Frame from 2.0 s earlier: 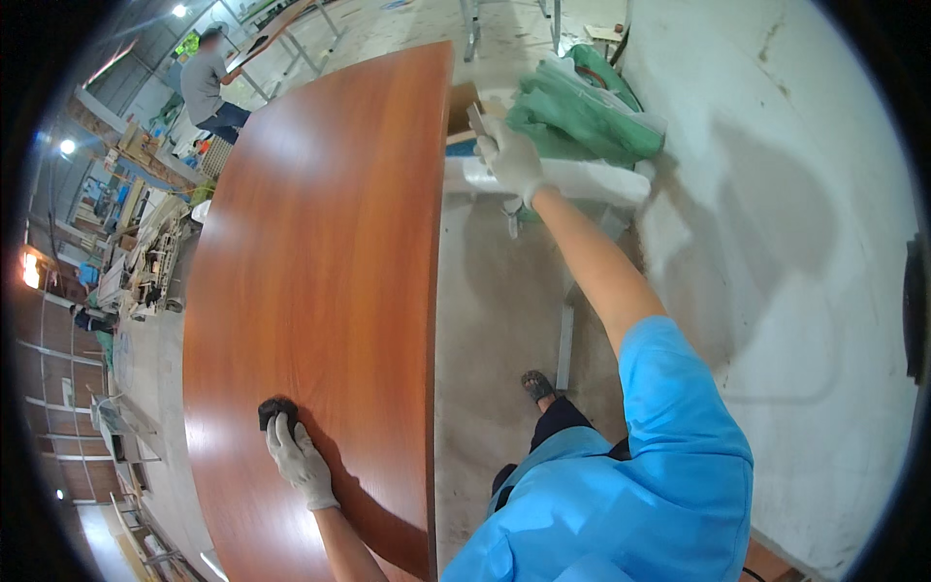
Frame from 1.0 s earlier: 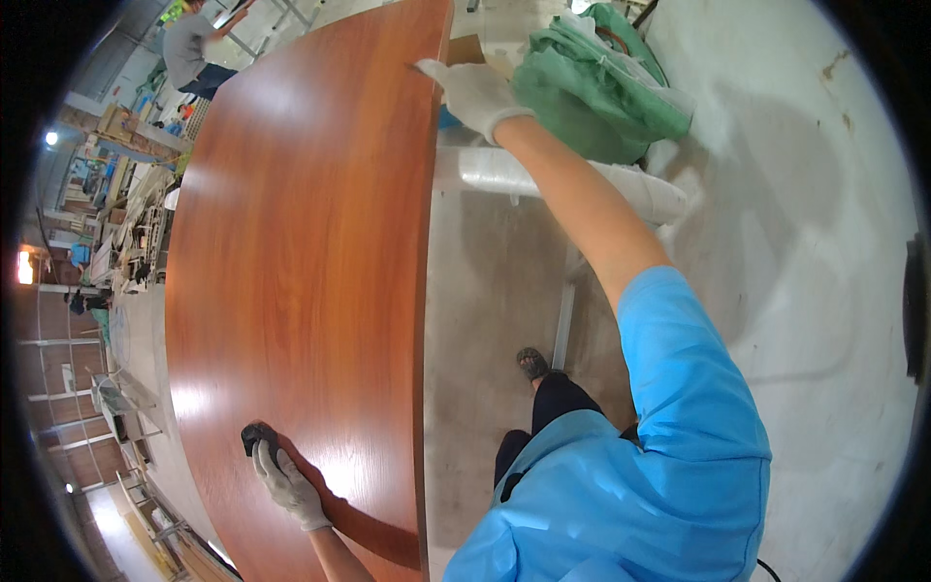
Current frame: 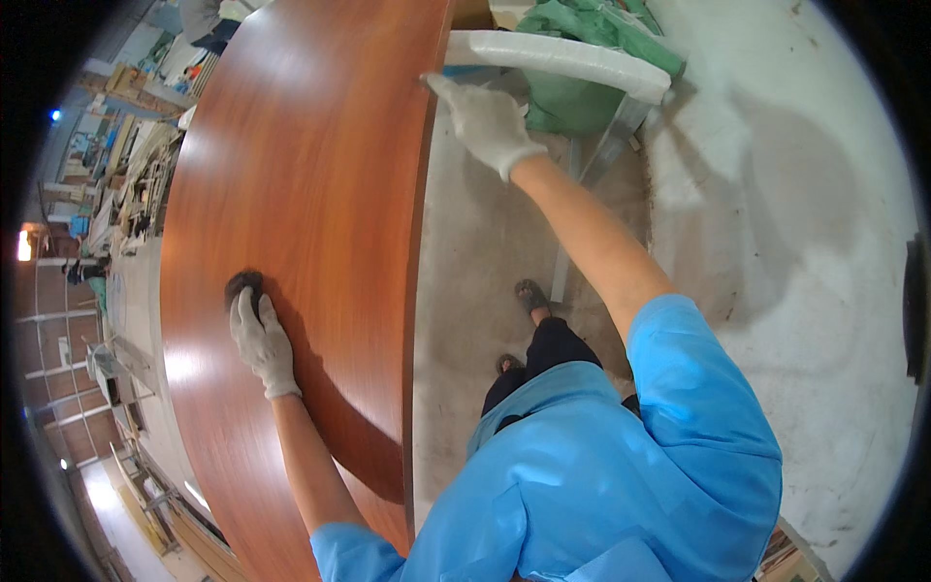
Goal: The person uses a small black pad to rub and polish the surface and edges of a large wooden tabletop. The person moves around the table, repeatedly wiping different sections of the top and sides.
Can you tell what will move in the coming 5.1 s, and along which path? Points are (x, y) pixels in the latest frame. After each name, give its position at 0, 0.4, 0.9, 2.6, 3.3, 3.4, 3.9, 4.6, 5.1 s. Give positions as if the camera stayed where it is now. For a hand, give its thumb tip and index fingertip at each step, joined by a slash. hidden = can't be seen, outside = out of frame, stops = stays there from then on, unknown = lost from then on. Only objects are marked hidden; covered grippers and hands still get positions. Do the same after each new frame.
small black pad: (244, 290) (247, 282) (249, 382) (261, 395) (258, 391) stops
flat metal scraper blade: (426, 80) (386, 381) (408, 171) (411, 468) (408, 452) (407, 451) (430, 349) (442, 351) (454, 309)
left hand: (262, 297)/(246, 288) (267, 290)/(250, 278) (267, 388)/(251, 375) (283, 401)/(264, 391) (281, 397)/(261, 387) stops
right hand: (457, 114)/(424, 87) (423, 378)/(385, 366) (435, 207)/(400, 176) (419, 464)/(411, 459) (414, 449)/(410, 445) (415, 445)/(413, 443) (435, 358)/(426, 360) (409, 361)/(428, 357) (418, 313)/(432, 312)

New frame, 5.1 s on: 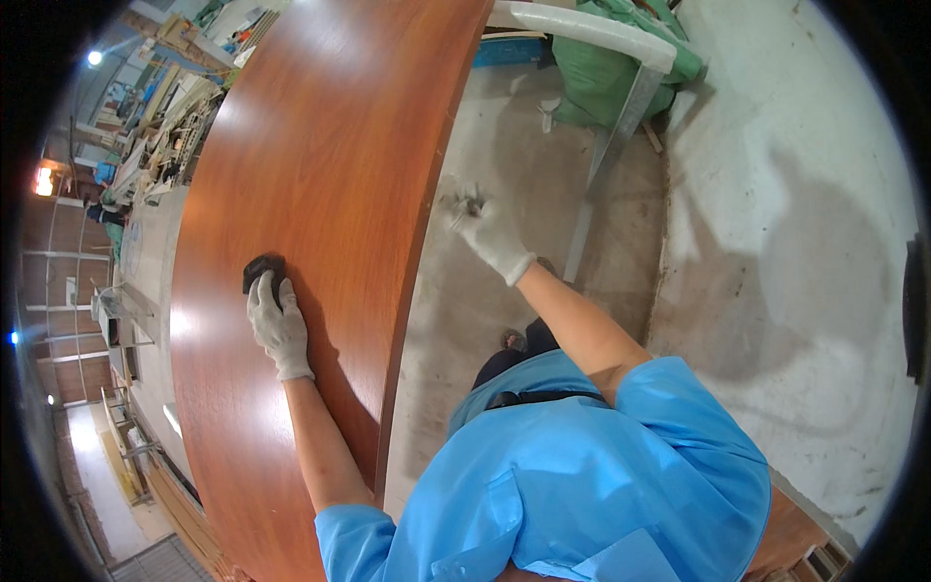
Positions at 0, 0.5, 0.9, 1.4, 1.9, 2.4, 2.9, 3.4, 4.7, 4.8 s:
small black pad: (263, 274) (284, 232) (314, 172) (334, 140) (373, 84) (383, 66) (384, 66) (388, 63) (371, 32) (366, 36)
flat metal scraper blade: (473, 204) (524, 159) (555, 119) (513, 97) (599, 58) (472, 86) (563, 27) (645, 16) outside outside
left hand: (284, 280)/(268, 270) (306, 242)/(289, 232) (334, 185)/(318, 173) (357, 154)/(340, 142) (392, 101)/(377, 88) (400, 85)/(386, 71) (403, 87)/(388, 72) (414, 86)/(400, 66) (385, 42)/(371, 36) (379, 45)/(366, 39)
right hand: (439, 199)/(451, 208) (515, 144)/(512, 154) (530, 121)/(533, 124) (494, 101)/(489, 112) (585, 44)/(582, 53) (455, 95)/(465, 109) (532, 39)/(529, 49) (615, 16)/(607, 28) outside outside

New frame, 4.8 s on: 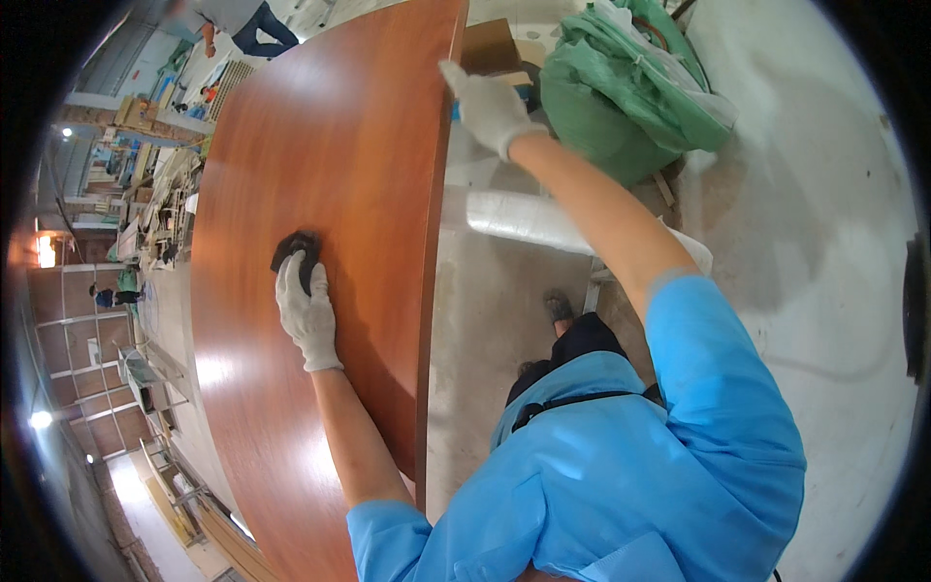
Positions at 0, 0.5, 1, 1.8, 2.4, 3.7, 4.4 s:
flat metal scraper blade: (447, 68) (457, 83) (422, 284) (442, 378) (427, 331) (431, 244) (439, 266)
right hand: (459, 104)/(452, 86) (471, 109)/(460, 95) (436, 269)/(428, 249) (448, 372)/(452, 379) (432, 330)/(448, 334) (438, 239)/(434, 257) (444, 264)/(433, 277)

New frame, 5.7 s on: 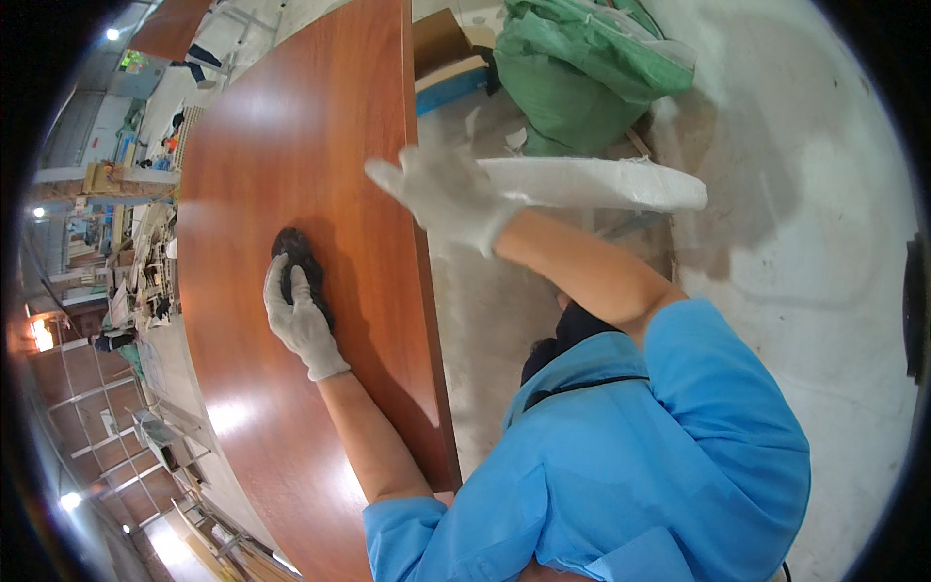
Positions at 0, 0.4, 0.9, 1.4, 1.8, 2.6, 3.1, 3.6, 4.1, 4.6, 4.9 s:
small black pad: (295, 259) (294, 258) (437, 280) (396, 163) (351, 143) (333, 82) (330, 70) stops
flat metal scraper blade: hidden hidden (510, 215) (533, 152) (522, 182) (405, 86) (405, 18) outside outside outside outside
left hand: (294, 267)/(283, 257) (294, 267)/(285, 256) (437, 303)/(443, 269) (414, 189)/(405, 149) (364, 162)/(348, 142) (345, 97)/(331, 87) (343, 84)/(327, 74) stops
right hand: (413, 183)/(391, 168) (422, 166)/(406, 137) (532, 236)/(512, 209) (553, 169)/(541, 150) (514, 157)/(499, 141) (427, 87)/(427, 79) (414, 22)/(419, 21) outside outside stops

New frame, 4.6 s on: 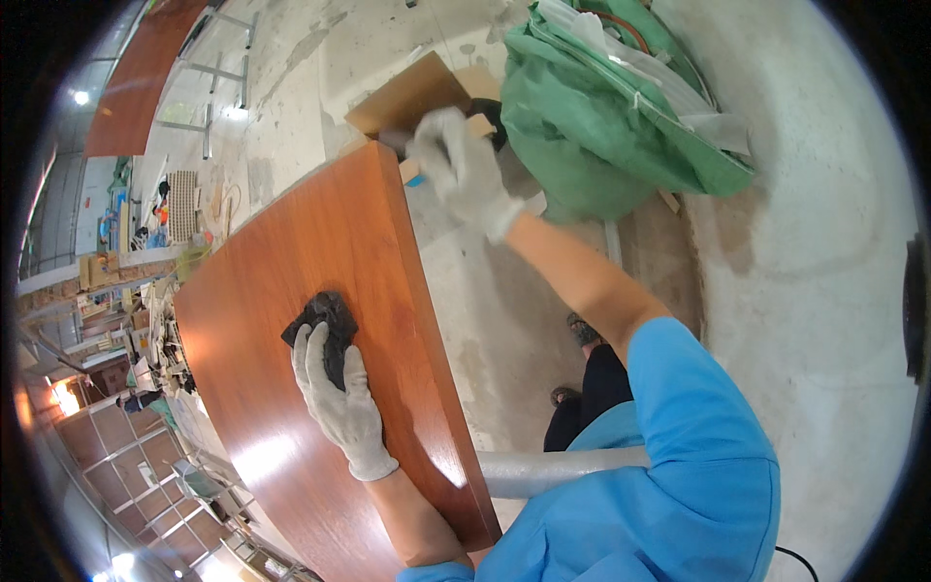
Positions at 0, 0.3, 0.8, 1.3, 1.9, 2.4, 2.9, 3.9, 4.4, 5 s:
small black pad: (323, 323) (321, 324) (321, 322) (319, 322) (318, 322) (319, 322) (317, 311) (365, 312) (468, 511) (384, 460)
flat metal scraper blade: (396, 141) (409, 101) (406, 316) (394, 255) (406, 155) (375, 190) (392, 286) (538, 310) (569, 396) (505, 484)
left hand: (350, 350)/(320, 327) (348, 348)/(319, 328) (349, 347)/(318, 327) (347, 346)/(317, 325) (346, 346)/(317, 324) (343, 346)/(316, 325) (344, 335)/(316, 316) (396, 343)/(367, 314) (493, 530)/(485, 517) (422, 473)/(404, 460)
right hand: (406, 137)/(419, 134) (415, 119)/(425, 118) (424, 322)/(421, 314) (432, 290)/(428, 278) (414, 180)/(427, 169) (390, 159)/(407, 147) (422, 299)/(385, 288) (563, 322)/(542, 299) (592, 407)/(573, 384) (532, 492)/(513, 473)

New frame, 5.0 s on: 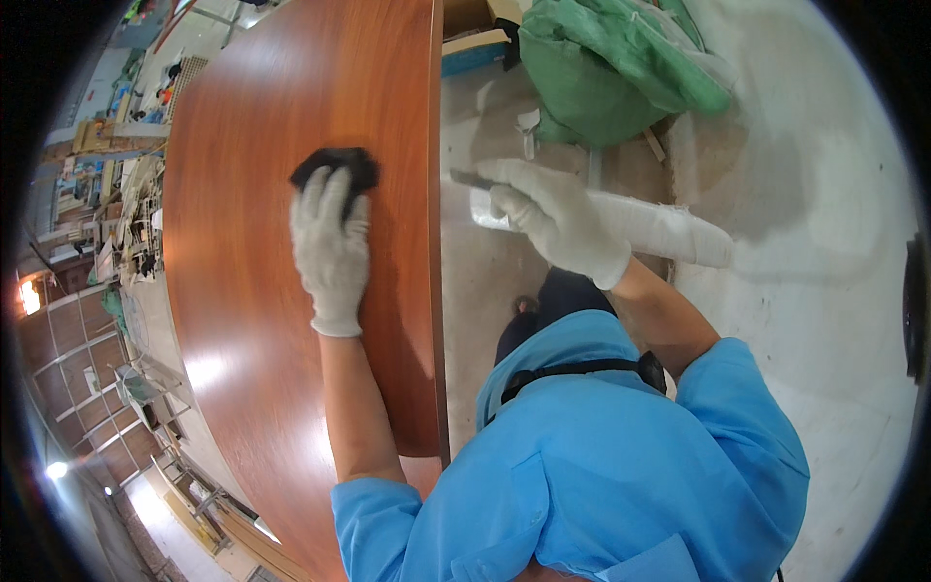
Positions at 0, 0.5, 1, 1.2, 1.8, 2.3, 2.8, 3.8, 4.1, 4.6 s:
small black pad: (336, 170) (364, 390) (323, 400) (324, 399) (381, 385) (406, 156) (294, 252) (297, 262) (296, 261) hidden
flat metal scraper blade: (468, 179) (412, 182) (438, 213) (434, 413) (451, 215) (508, 159) (416, 172) (451, 213) (462, 255) (454, 115)
left hand: (369, 208)/(356, 177) (387, 420)/(375, 404) (345, 421)/(329, 407) (347, 418)/(329, 405) (419, 415)/(396, 392) (415, 194)/(411, 163) (316, 275)/(296, 256) (321, 285)/(299, 267) (323, 284)/(300, 266) unknown
right hand: (499, 195)/(479, 170) (457, 215)/(415, 195) (463, 273)/(425, 255) (463, 394)/(426, 410) (470, 235)/(452, 196) (529, 169)/(517, 137) (434, 202)/(418, 188) (470, 241)/(454, 240) (467, 248)/(452, 246) (464, 159)/(456, 126)

